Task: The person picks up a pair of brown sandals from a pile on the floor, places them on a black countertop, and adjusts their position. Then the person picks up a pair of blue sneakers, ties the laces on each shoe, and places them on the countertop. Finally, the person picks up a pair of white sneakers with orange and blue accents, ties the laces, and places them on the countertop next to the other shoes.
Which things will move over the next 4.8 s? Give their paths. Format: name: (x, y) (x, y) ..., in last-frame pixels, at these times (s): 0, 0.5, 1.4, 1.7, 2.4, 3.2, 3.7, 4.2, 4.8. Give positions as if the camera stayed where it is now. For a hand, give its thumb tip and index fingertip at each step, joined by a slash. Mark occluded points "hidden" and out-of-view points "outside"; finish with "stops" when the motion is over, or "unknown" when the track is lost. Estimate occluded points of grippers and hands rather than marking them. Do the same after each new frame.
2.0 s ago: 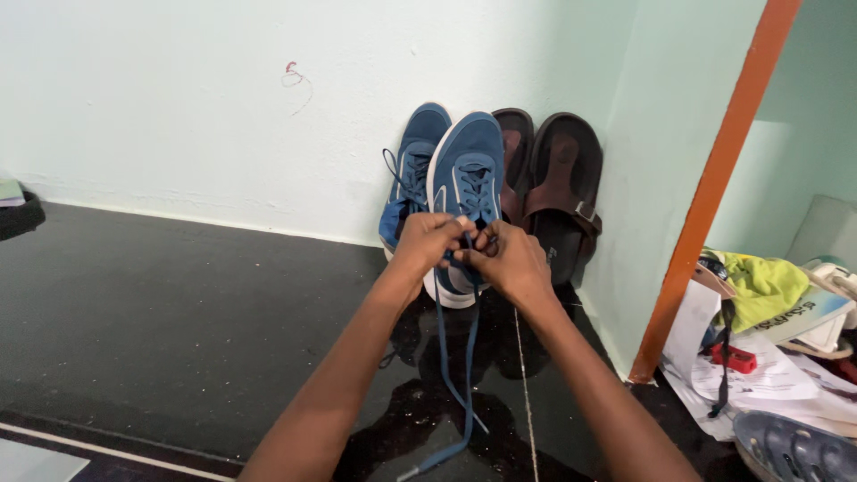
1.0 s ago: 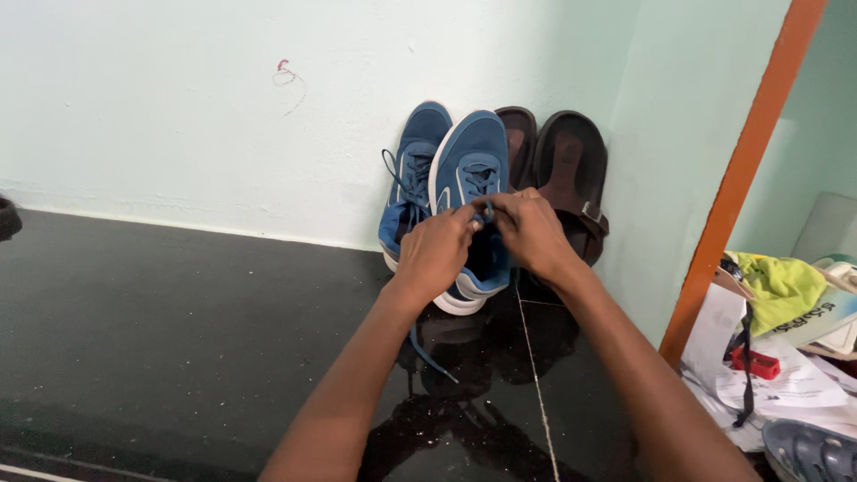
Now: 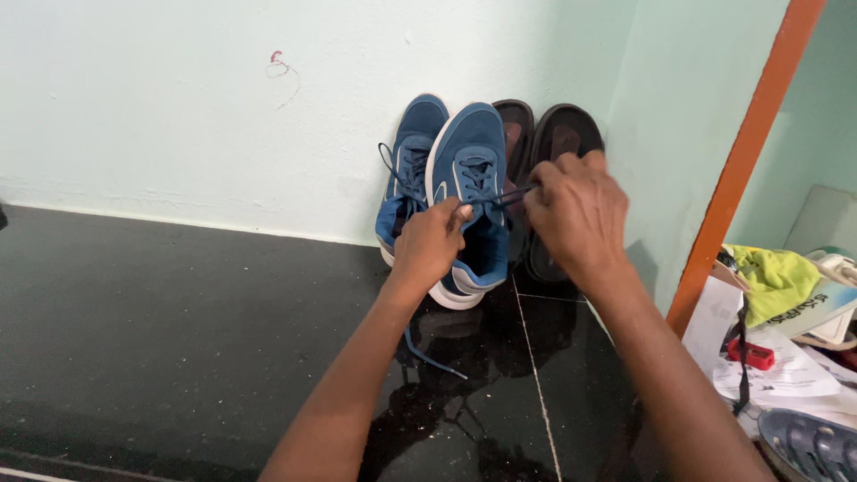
blue sneaker: (469, 198) (473, 196) (466, 201) (475, 203) (483, 203) (482, 213) (482, 213) (479, 211) (485, 206)
left hand: (468, 207)/(467, 221) (469, 207)/(466, 222) (432, 183)/(427, 190) (433, 195)/(430, 202) (377, 157)/(390, 177) (441, 261)/(422, 270) (500, 167)/(511, 168) (513, 170)/(500, 154) (515, 192)/(510, 187)
right hand: (537, 193)/(543, 186) (544, 257)/(551, 210) (549, 227)/(551, 225) (564, 237)/(564, 238) (643, 157)/(627, 170) (610, 167)/(600, 162) (561, 162)/(552, 149) (514, 169)/(504, 166) (532, 157)/(522, 166)

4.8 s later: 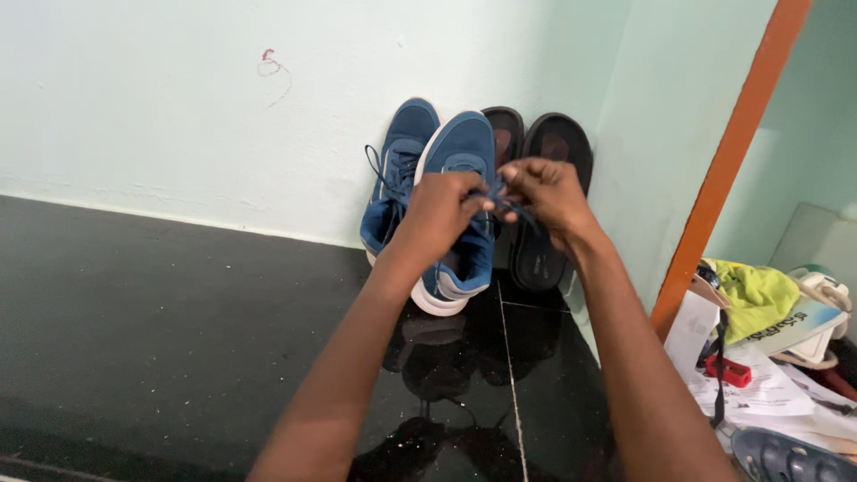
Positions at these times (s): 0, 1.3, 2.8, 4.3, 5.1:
left hand: (486, 200)/(482, 195) (466, 183)/(460, 194) (442, 230)/(429, 220) (427, 207)/(444, 202) (437, 204)/(443, 199)
right hand: (505, 166)/(496, 175) (466, 202)/(484, 203) (500, 233)/(501, 225) (517, 244)/(495, 246) (486, 226)/(489, 224)

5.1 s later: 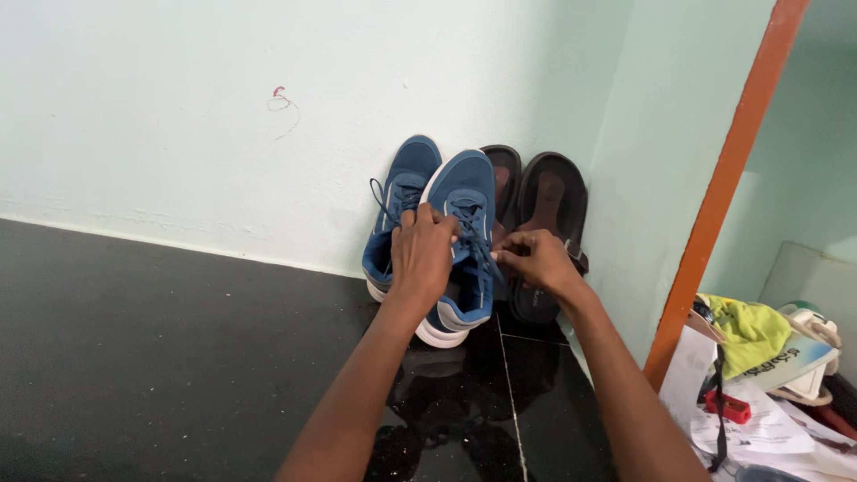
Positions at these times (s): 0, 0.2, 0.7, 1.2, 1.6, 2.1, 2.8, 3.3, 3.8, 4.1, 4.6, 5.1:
left hand: (449, 237)/(455, 232) (447, 238)/(455, 234) (432, 237)/(440, 231) (421, 246)/(426, 244) (423, 265)/(404, 277) (458, 248)/(461, 236) (492, 249)/(492, 220) (462, 255)/(481, 239) (463, 251)/(475, 235) (459, 249)/(467, 237) (469, 250)/(470, 232) (473, 247)/(473, 231)
right hand: (496, 258)/(499, 256) (496, 256)/(498, 251) (511, 253)/(516, 247) (516, 264)/(509, 254) (528, 254)/(533, 236) (503, 238)/(494, 230) (489, 242)/(480, 238) (501, 212)/(497, 197) (480, 228)/(481, 212) (475, 254)/(490, 248) (499, 230)/(502, 225) (486, 245)/(483, 248)

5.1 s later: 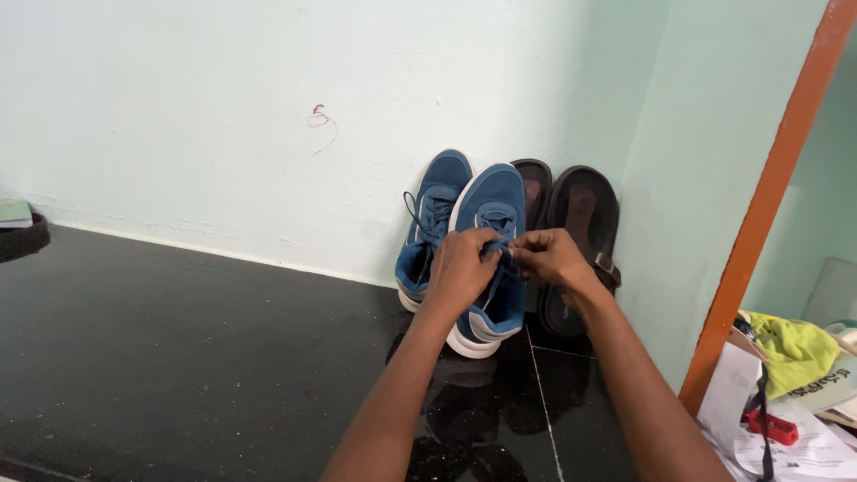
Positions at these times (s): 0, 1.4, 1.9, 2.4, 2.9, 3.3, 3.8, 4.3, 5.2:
blue sneaker: (489, 254) (492, 256) (488, 255) (500, 218) (349, 200) (364, 229) (354, 208) (376, 215) (371, 220)
left hand: (499, 252)/(499, 237) (458, 244)/(468, 239) (493, 303)/(453, 258) (469, 250)/(456, 235) (331, 262)/(310, 237) (332, 266)/(313, 257) (336, 253)/(334, 261) (352, 257)/(340, 252) (351, 256)/(303, 252)
right hand: (511, 251)/(508, 254) (558, 286)/(569, 285) (513, 287)/(530, 285) (504, 274)/(514, 269) (371, 267)/(393, 247) (411, 271)/(419, 256) (424, 289)/(418, 282) (428, 288)/(416, 281) (408, 275)/(419, 260)

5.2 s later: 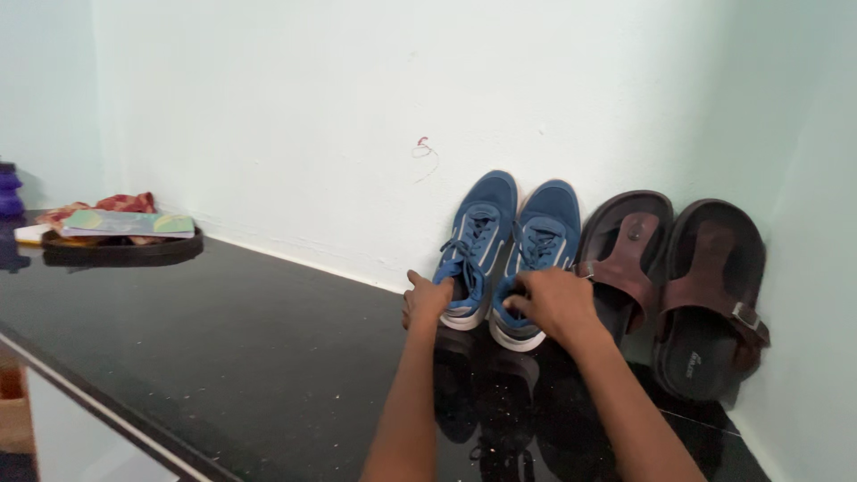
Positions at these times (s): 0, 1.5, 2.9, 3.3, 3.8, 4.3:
blue sneaker: (474, 248) (459, 258) stops
blue sneaker: (538, 258) (373, 433) stops
left hand: (449, 280)/(405, 272) outside outside outside outside outside
right hand: (507, 306)/(519, 292) (219, 378)/(236, 357) outside outside outside outside

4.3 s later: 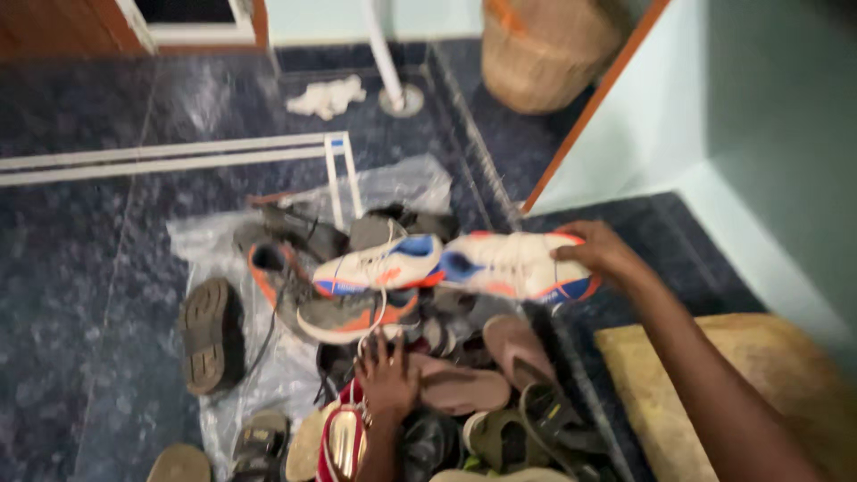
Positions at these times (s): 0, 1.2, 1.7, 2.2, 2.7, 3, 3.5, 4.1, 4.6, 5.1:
white sneaker with orange and blue accents: (516, 265) outside hidden hidden hidden hidden hidden hidden hidden hidden

